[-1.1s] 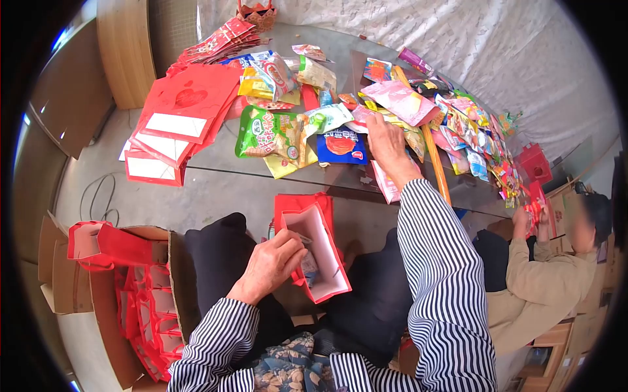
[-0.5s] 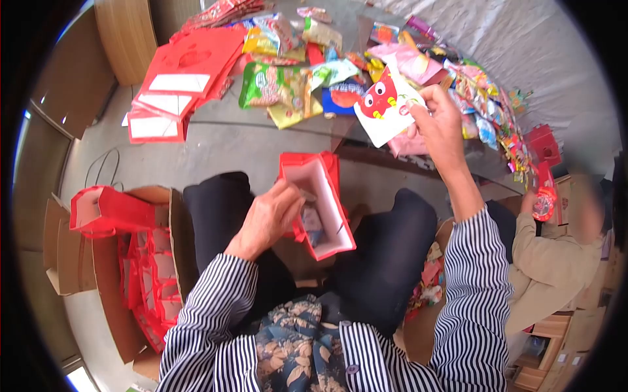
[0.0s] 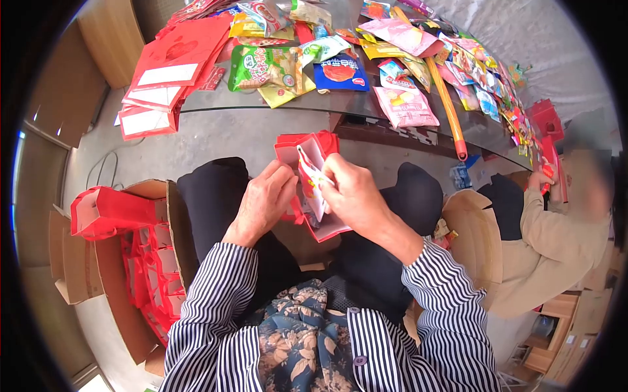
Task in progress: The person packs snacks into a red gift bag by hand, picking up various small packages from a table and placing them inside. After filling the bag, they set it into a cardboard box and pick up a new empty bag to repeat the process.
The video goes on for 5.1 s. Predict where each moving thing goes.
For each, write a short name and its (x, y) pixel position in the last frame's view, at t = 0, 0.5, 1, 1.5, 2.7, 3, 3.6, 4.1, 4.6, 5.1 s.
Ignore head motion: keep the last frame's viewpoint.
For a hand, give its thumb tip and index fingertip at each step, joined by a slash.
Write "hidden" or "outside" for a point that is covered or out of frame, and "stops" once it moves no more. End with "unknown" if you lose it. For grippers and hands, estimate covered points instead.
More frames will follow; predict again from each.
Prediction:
open red gift bag: (312, 186) (317, 188) (315, 184) (324, 181) (313, 177) (312, 181) (317, 188) (315, 181) (305, 178) (304, 172)
small blue, white and red snack packet: (394, 70) (394, 70) (394, 70) (394, 70) (385, 67) (371, 67) (320, 203) hidden hidden hidden
left hand: (294, 181)/(292, 179) (301, 189)/(298, 188) (298, 187)/(297, 186) (300, 186)/(300, 181) (285, 168)/(282, 165) (281, 170)/(279, 166) (285, 168)/(282, 165) (288, 167)/(286, 165) (284, 165)/(282, 163) (289, 165)/(287, 160)
right hand: (322, 181)/(331, 178) (298, 191)/(304, 187) (312, 191)/(311, 192) (368, 170)/(366, 168) (386, 75)/(393, 63) (375, 76)/(381, 61) (322, 172)/(318, 159) (347, 128)/(344, 119) (337, 81)/(344, 65) (349, 37)/(350, 33)

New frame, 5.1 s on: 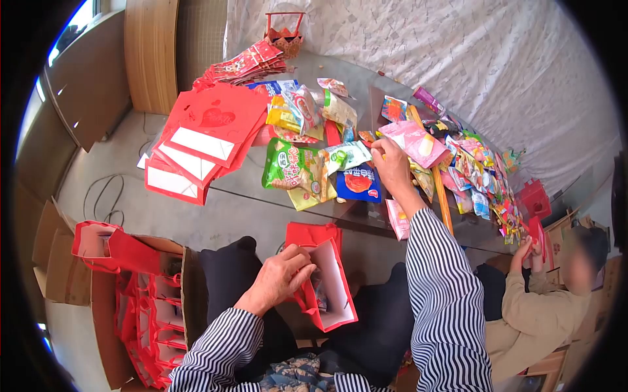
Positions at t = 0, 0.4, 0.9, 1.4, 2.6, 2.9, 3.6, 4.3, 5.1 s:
open red gift bag: (323, 276) (320, 267) (322, 268) (327, 280) (338, 284) (323, 281) (337, 281) (342, 276) (339, 274)
small orange-red snack packet: (367, 137) (367, 142) (382, 128) (334, 274) hidden hidden hidden hidden hidden
left hand: (311, 269)/(309, 264) (311, 264)/(307, 260) (310, 261)/(307, 259) (305, 258)/(301, 259) (312, 263)/(312, 262) (301, 259)/(296, 262) (317, 270)/(311, 270) stops
right hand: (374, 151)/(375, 147) (365, 145)/(359, 132) (386, 126)/(386, 120) (349, 269)/(334, 266) (365, 268)/(364, 263) (350, 282)/(347, 276) (409, 254)/(406, 249) (450, 205)/(451, 195) (416, 173)/(418, 163)

